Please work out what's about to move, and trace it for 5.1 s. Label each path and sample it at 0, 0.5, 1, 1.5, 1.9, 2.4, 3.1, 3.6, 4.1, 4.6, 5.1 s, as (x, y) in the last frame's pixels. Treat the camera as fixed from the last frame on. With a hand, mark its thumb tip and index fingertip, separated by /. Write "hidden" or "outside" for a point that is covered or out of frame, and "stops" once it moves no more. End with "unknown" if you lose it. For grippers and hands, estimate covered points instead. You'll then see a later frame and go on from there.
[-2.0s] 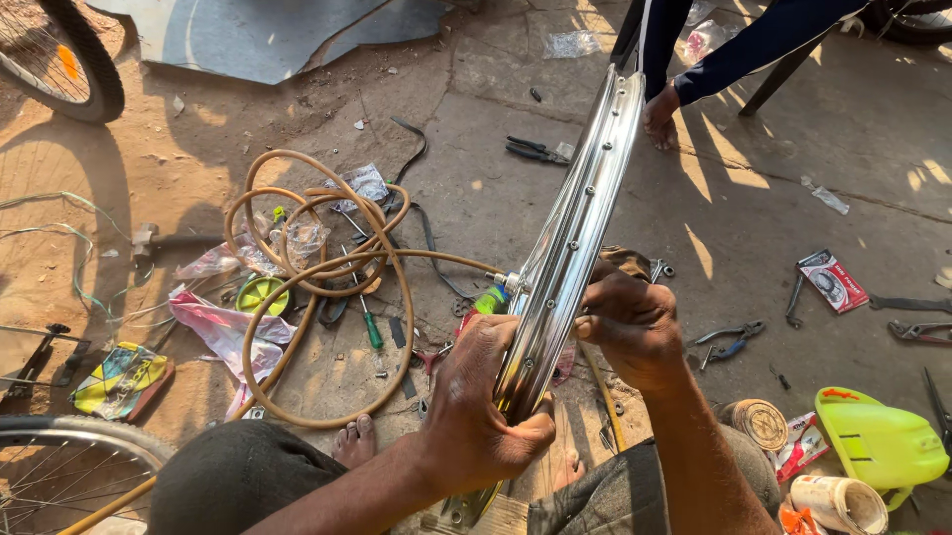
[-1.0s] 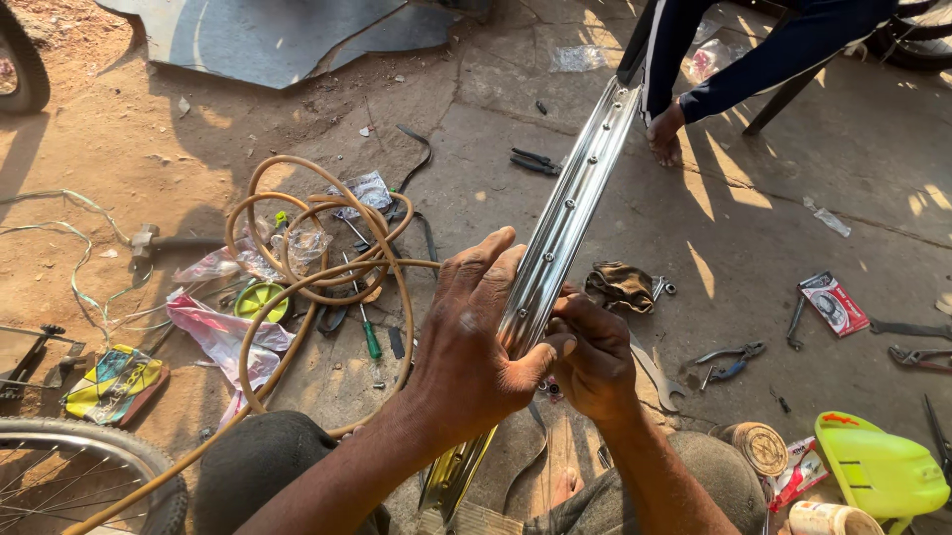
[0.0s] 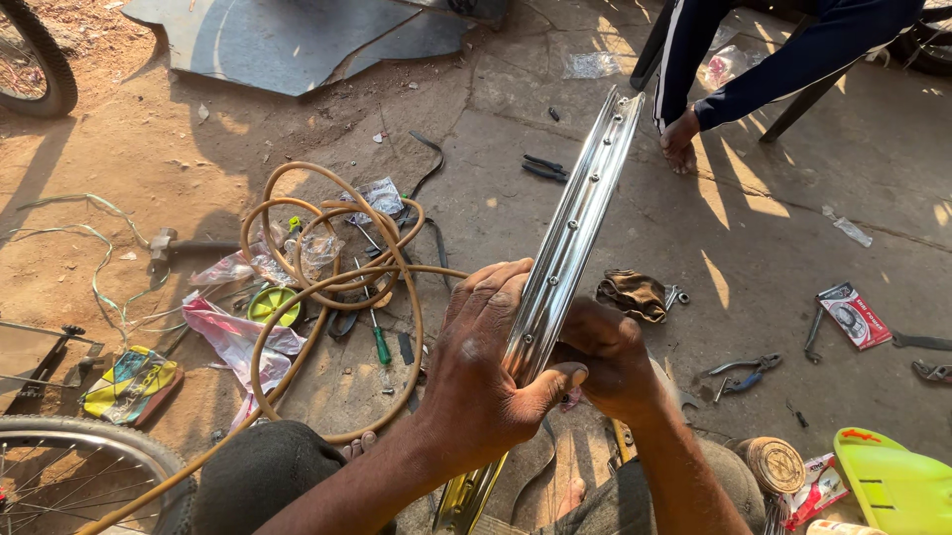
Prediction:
chrome spoked bicycle wheel: (549, 293) (550, 297) (551, 298) (522, 295) (520, 293) (531, 292) (545, 289) stops
left hand: (572, 377)/(538, 278) (588, 386)/(544, 280) (585, 386)/(554, 292) (559, 348)/(519, 266) (561, 354)/(522, 272) (561, 351)/(533, 279) (557, 351)/(542, 273) (549, 368)/(525, 267) (558, 371)/(530, 265) (552, 378)/(527, 267) (571, 378)/(520, 264)
right hand: (559, 371)/(546, 332) (560, 354)/(539, 328) (542, 375)/(539, 339) (527, 365)/(532, 358) (506, 395)/(518, 365) (537, 396)/(522, 379) (540, 363)/(537, 319) (552, 316)/(557, 291) (546, 310)/(538, 285) (551, 305)/(538, 290) (553, 330)/(552, 276)

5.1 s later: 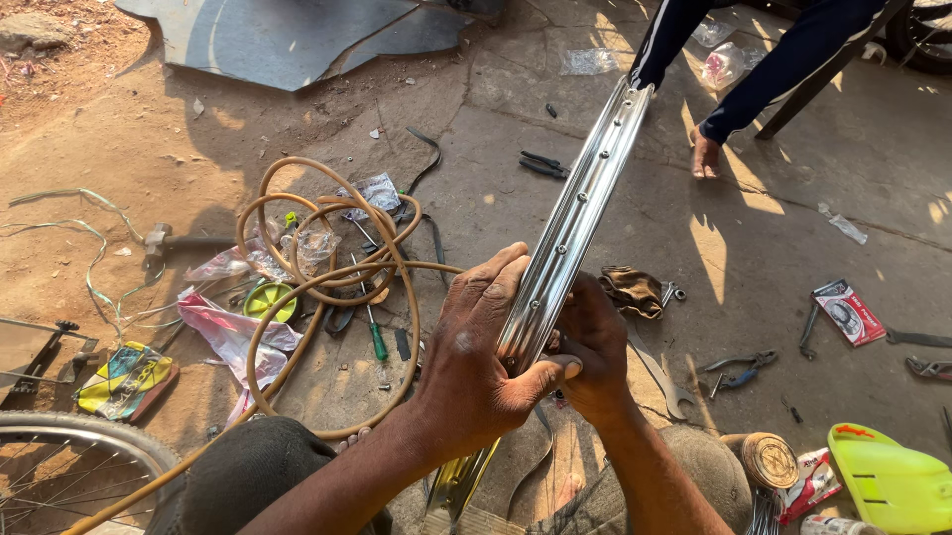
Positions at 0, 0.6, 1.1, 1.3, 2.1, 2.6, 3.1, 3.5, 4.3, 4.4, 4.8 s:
chrome spoked bicycle wheel: (544, 290) (540, 295) (562, 300) (564, 301) (564, 307) (574, 306) (585, 313) (569, 319) (571, 326) (570, 323) (553, 323)
left hand: (570, 374)/(521, 257) (577, 390)/(536, 272) (591, 399)/(534, 281) (591, 395)/(536, 281) (554, 409)/(540, 304) (568, 423)/(543, 301) (608, 441)/(558, 303) (591, 425)/(559, 306) (596, 441)/(548, 316) (591, 440)/(552, 316) (572, 410)/(553, 313)
right hand: (552, 325)/(552, 271) (548, 346)/(543, 330) (538, 353)/(534, 326) (554, 346)/(553, 312) (558, 332)/(568, 307) (585, 369)/(564, 348) (540, 379)/(583, 352) (573, 384)/(553, 334) (534, 370)/(566, 313) (556, 401)/(574, 360) (560, 378)/(552, 343)

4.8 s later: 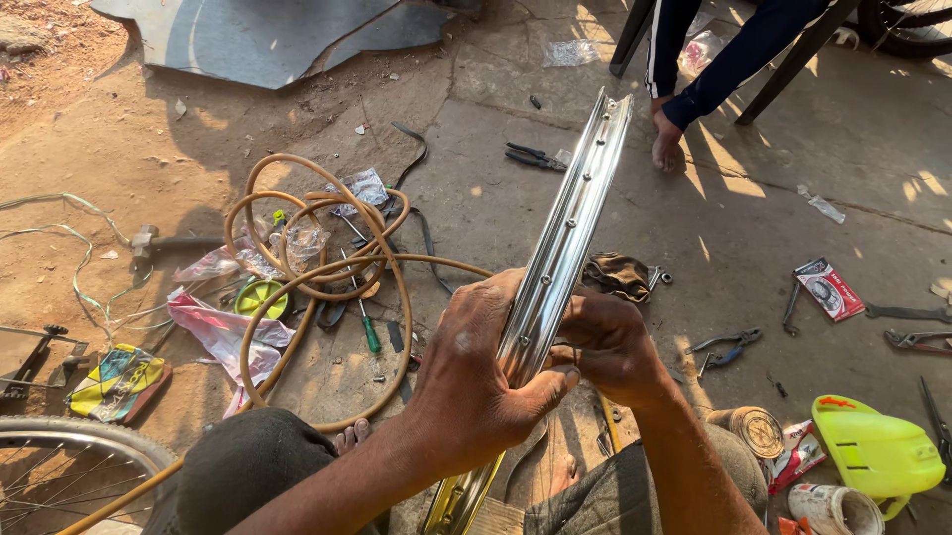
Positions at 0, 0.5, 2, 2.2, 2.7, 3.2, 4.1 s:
chrome spoked bicycle wheel: (540, 300) (513, 291) (514, 307) (522, 311) (523, 322) (520, 315) (550, 263)
left hand: (561, 382)/(539, 290) (518, 353)/(498, 244) (555, 383)/(521, 281) (563, 397)/(528, 289) (538, 395)/(525, 315) (529, 377)/(521, 340) (563, 342)/(543, 267)
right hand: (550, 355)/(541, 322) (535, 305)/(529, 278) (488, 403)/(479, 341) (536, 360)/(509, 322) (490, 380)/(500, 352) (498, 355)/(505, 337) (564, 282)/(575, 270)

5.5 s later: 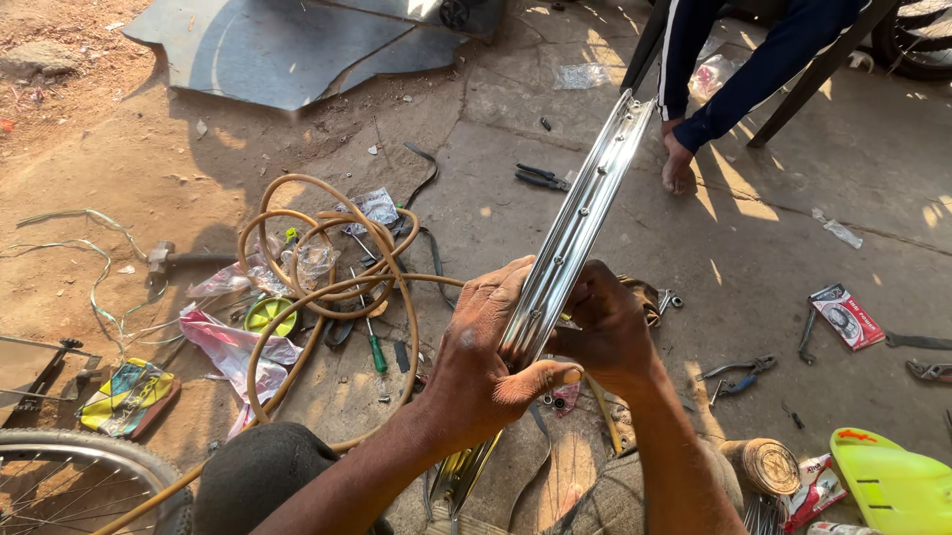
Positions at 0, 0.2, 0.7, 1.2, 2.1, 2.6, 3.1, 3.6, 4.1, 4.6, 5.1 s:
chrome spoked bicycle wheel: (546, 294) (554, 293) (560, 295) (545, 291) (539, 291) (539, 289) (545, 292) (537, 305) (539, 306) (538, 313) (547, 313)
small metal spoke key: hidden hidden hidden (578, 303) hidden hidden hidden (585, 283) (574, 308) (562, 334) hidden
left hand: (584, 376)/(544, 266) (585, 374)/(535, 270) (596, 385)/(552, 276) (567, 378)/(538, 269) (564, 382)/(527, 257) (572, 387)/(533, 266) (571, 398)/(532, 271) (531, 389)/(529, 303) (538, 391)/(515, 278) (584, 399)/(521, 276) (566, 402)/(533, 286)
right hand: (540, 333)/(549, 293) (515, 329)/(536, 298) (555, 351)/(549, 306) (573, 326)/(585, 312) (523, 376)/(508, 346) (505, 383)/(509, 339) (498, 366)/(515, 338) (575, 310)/(582, 302) (557, 312)/(548, 281) (522, 316)/(546, 289) (540, 350)/(539, 316)

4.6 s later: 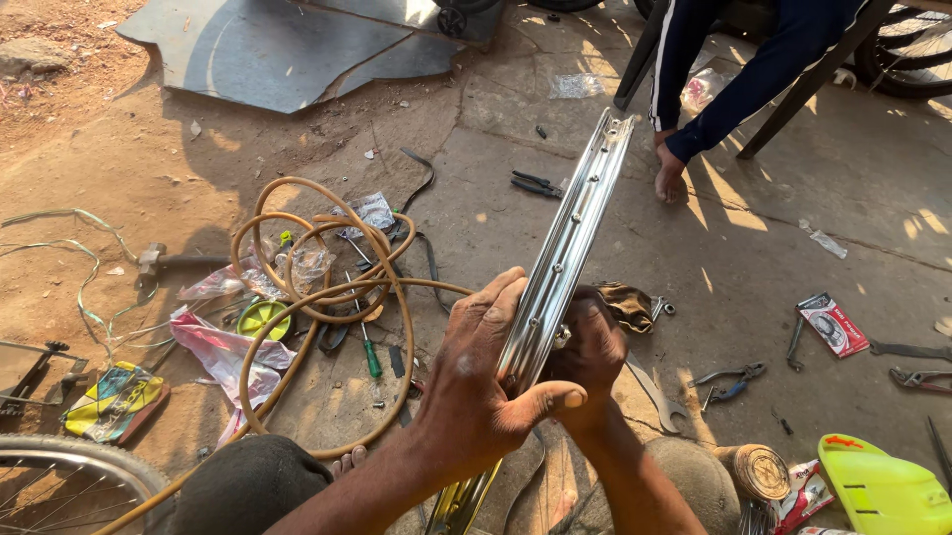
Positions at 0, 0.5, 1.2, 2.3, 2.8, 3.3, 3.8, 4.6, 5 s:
small metal spoke key: (561, 337) hidden hidden hidden hidden hidden hidden hidden (570, 363)
left hand: (584, 402)/(521, 279) (565, 405)/(532, 289) (576, 406)/(524, 293) (555, 376)/(531, 281) (555, 372)/(527, 275) (572, 389)/(520, 273) (548, 395)/(534, 295) (577, 412)/(533, 295) (580, 420)/(549, 315)
right hand: (521, 320)/(546, 293) (539, 354)/(538, 320) (531, 356)/(528, 319) (541, 332)/(527, 308) (530, 342)/(516, 300) (520, 347)/(537, 298) (519, 363)/(523, 325) (528, 358)/(527, 335) (553, 364)/(568, 354)

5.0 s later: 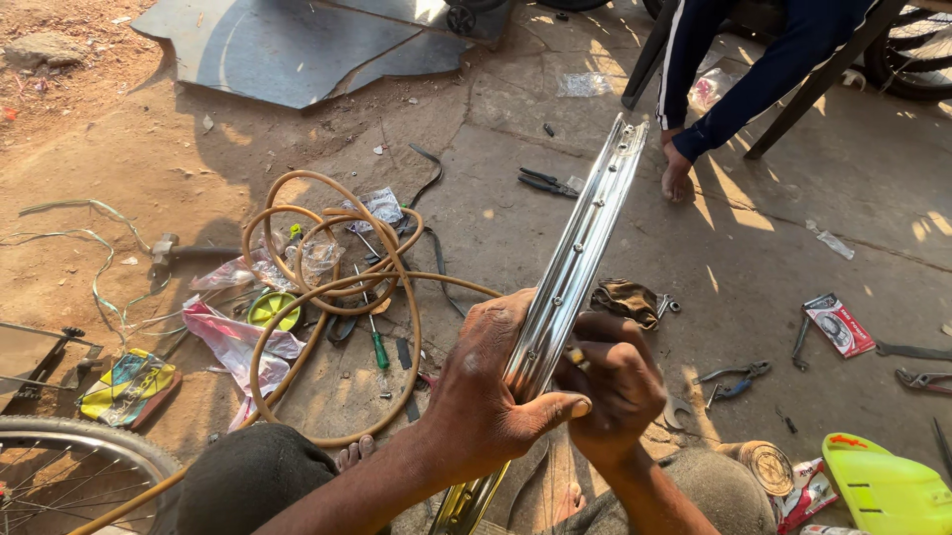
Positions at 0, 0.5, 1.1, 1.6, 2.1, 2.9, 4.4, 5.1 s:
chrome spoked bicycle wheel: (552, 320) (527, 312) (526, 310) (529, 307) (531, 306) (521, 314) (535, 327) (535, 334)
left hand: (585, 411)/(557, 308) (568, 388)/(542, 293) (568, 382)/(526, 276) (563, 377)/(530, 281) (570, 386)/(528, 282) (562, 385)/(525, 290) (575, 404)/(536, 286) (585, 403)/(547, 297)
right hand: (559, 358)/(574, 347) (520, 356)/(525, 320) (503, 333)/(532, 312) (535, 346)/(528, 303) (494, 351)/(527, 316) (521, 372)/(526, 333) (514, 355)/(538, 325) (555, 375)/(526, 335)

